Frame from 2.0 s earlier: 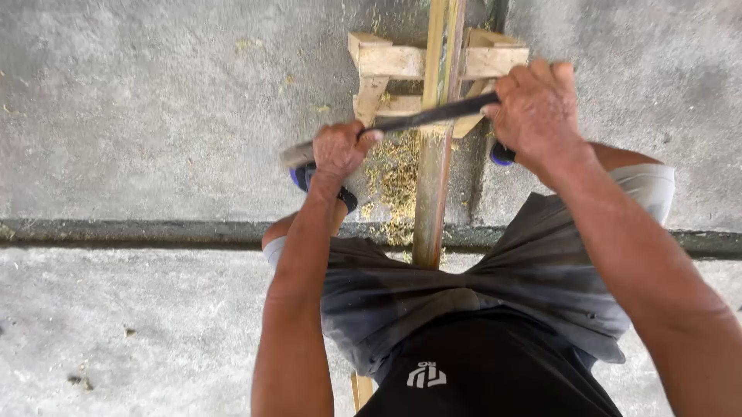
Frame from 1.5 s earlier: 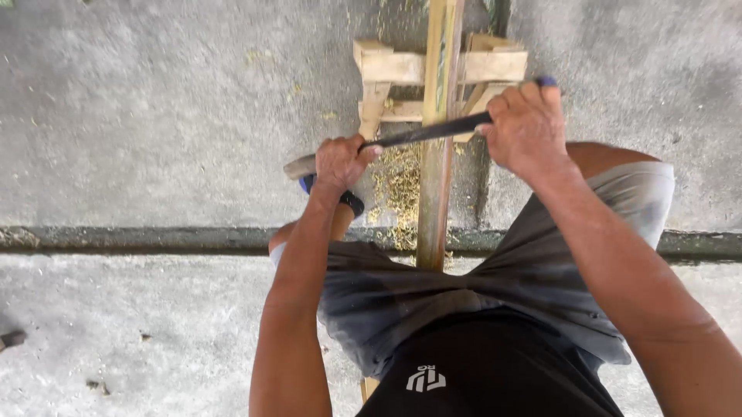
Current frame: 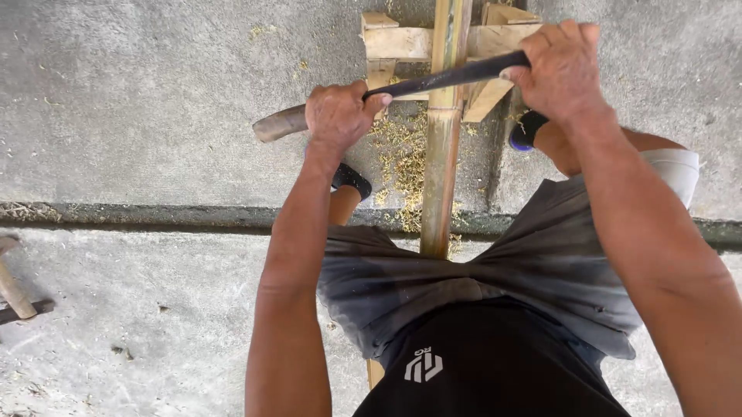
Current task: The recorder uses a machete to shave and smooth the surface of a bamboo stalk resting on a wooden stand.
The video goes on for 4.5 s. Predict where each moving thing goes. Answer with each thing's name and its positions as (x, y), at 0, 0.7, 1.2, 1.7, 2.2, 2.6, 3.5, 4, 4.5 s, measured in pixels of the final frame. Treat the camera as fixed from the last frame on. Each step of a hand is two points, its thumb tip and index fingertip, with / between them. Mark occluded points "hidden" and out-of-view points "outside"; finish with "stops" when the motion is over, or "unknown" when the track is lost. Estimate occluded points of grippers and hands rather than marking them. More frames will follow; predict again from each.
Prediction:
machete with wooden handle: (415, 86) (416, 114) (417, 131) (410, 106) (410, 99) (412, 125) (403, 60) outside outside
left hand: (392, 102)/(363, 110) (386, 126)/(368, 131) (384, 136)/(362, 137) (384, 130)/(367, 135) (379, 113)/(354, 121) (384, 130)/(354, 142) (355, 76)/(341, 88) outside outside
right hand: (503, 81)/(527, 69) (491, 93)/(511, 82) (490, 132)/(507, 114) (479, 88)/(494, 74) (490, 85)/(514, 75) (490, 119)/(501, 108) (493, 51)/(502, 39) outside outside

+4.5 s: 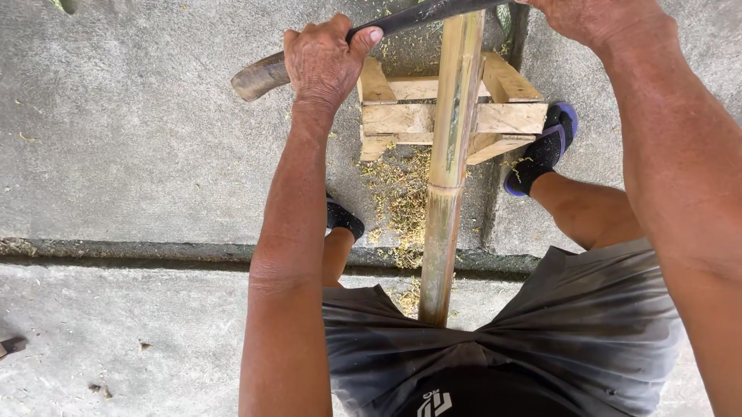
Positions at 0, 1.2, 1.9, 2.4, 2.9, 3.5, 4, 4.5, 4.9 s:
machete with wooden handle: (406, 20) (406, 204) (396, 33) (391, 72) (384, 130) (382, 48) (380, 67) (383, 109) (385, 180)
left hand: (381, 36)/(349, 46) (371, 211)/(343, 218) (356, 50)/(323, 64) (354, 87)/(323, 101) (345, 145)/(319, 162) (350, 66)/(326, 84) (343, 87)/(320, 104) (349, 125)/(321, 138) (352, 192)/(325, 198)
right hand: (530, 2)/(533, 3) (486, 205)/(503, 185) (487, 30)/(511, 14) (481, 67)/(501, 56) (462, 121)/(484, 102) (466, 22)/(487, 2) (467, 46)/(486, 36) (466, 92)/(494, 72) (459, 172)/(485, 149)

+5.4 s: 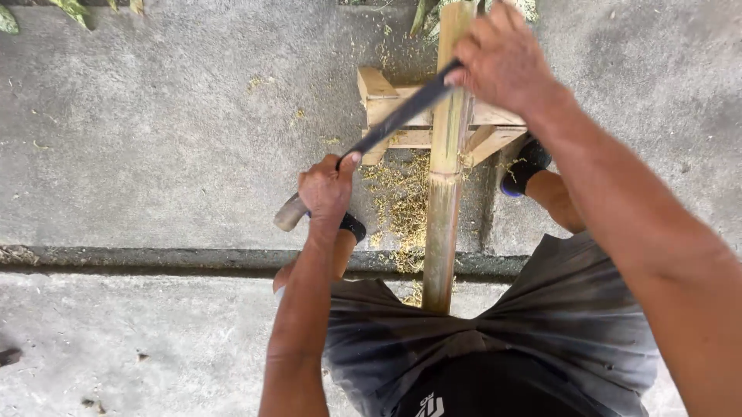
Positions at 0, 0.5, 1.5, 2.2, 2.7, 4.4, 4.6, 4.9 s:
machete with wooden handle: (392, 122) (389, 126) (389, 129) (390, 189) (386, 173) (421, 16) (419, 51) (412, 155)
left hand: (356, 156)/(342, 175) (360, 150)/(341, 166) (352, 148)/(328, 163) (360, 193)/(336, 200) (353, 183)/(334, 193) (390, 33)/(354, 48) (385, 67)/(352, 84) (384, 161)/(352, 175)
right hand: (445, 82)/(463, 63) (453, 90)/(465, 66) (453, 101)/(471, 87) (460, 171)/(476, 156) (450, 149)/(466, 134) unknown

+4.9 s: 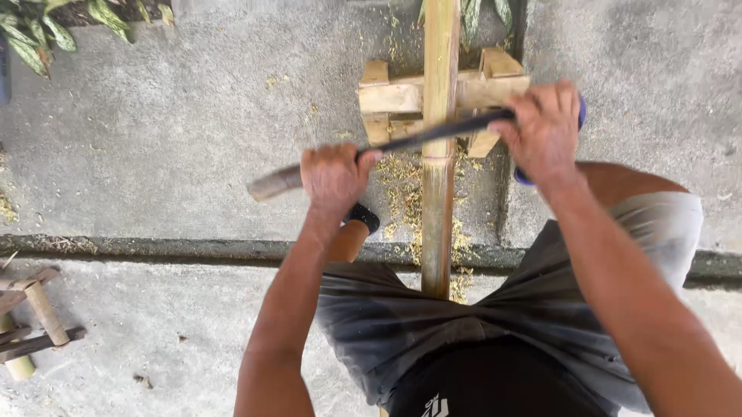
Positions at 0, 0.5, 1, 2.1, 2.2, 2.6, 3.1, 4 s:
machete with wooden handle: (408, 141) (414, 96) (417, 50) (385, 30) (388, 31) (396, 52) (393, 29) (410, 170)
left hand: (379, 149)/(351, 165) (368, 123)/(339, 140) (377, 70)/(342, 86) (356, 57)/(324, 74) (357, 53)/(327, 69) (365, 68)/(336, 86) (368, 56)/(339, 80) (376, 189)/(348, 199)
right hand: (491, 124)/(509, 101) (491, 77)/(508, 52) (498, 30)/(512, 23) unknown

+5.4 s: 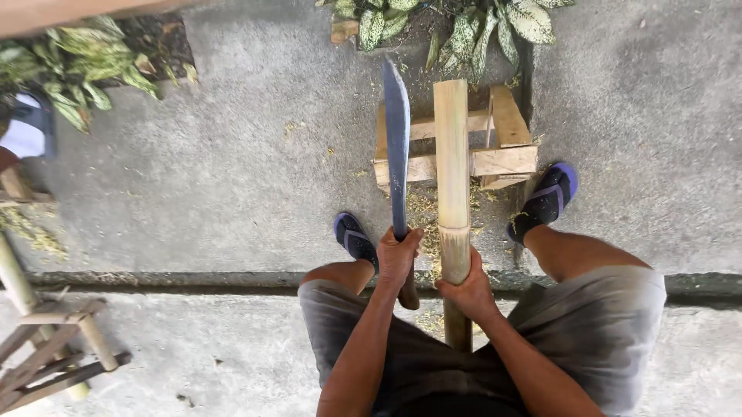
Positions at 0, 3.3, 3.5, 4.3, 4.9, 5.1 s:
machete with wooden handle: (398, 180) (408, 159) (404, 83) (403, 83) (431, 218) (420, 162)
left hand: (422, 230)/(414, 236) (379, 173)/(354, 189) (377, 108)/(350, 129) (381, 107)/(351, 128) (406, 233)/(378, 240) (393, 181)/(369, 196)
right hand: (438, 281)/(464, 240) (473, 131)/(486, 107) (468, 60)/(487, 50) unknown

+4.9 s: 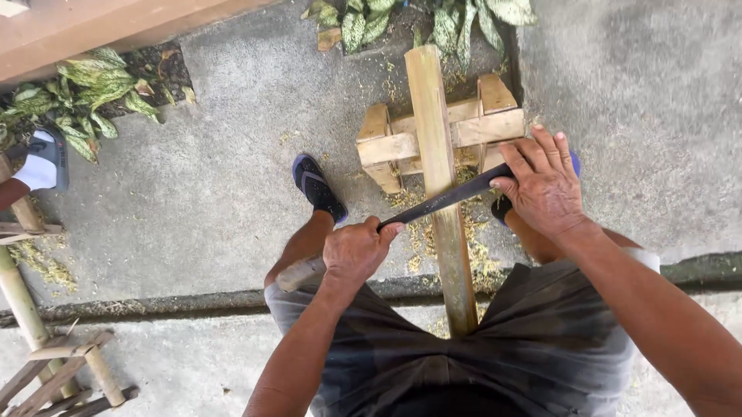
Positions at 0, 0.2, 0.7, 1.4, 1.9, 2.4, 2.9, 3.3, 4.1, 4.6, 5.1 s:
machete with wooden handle: (427, 207) (411, 147) (408, 132) (413, 204) (415, 166) (424, 221) (404, 144) (399, 88) (390, 94) (397, 80) (407, 88)
left hand: (401, 224)/(374, 233) (384, 170)/(361, 186) (386, 154)/(361, 168) (392, 216)/(362, 222) (388, 188)/(365, 192) (401, 242)/(379, 241) (346, 191)/(331, 177) (341, 123)/(326, 111) (338, 105)/(332, 100) (344, 111)/(336, 104) (346, 119)/(339, 117)
right hand: (492, 182)/(505, 142) (479, 119)/(490, 75) (478, 100)/(493, 64) (478, 186)/(496, 161) (484, 147)/(505, 110) (494, 211)/(511, 188) (488, 105)/(506, 80) (465, 70)/(509, 43) (466, 73)/(502, 48) (466, 68)/(504, 42) (468, 59)/(501, 29)

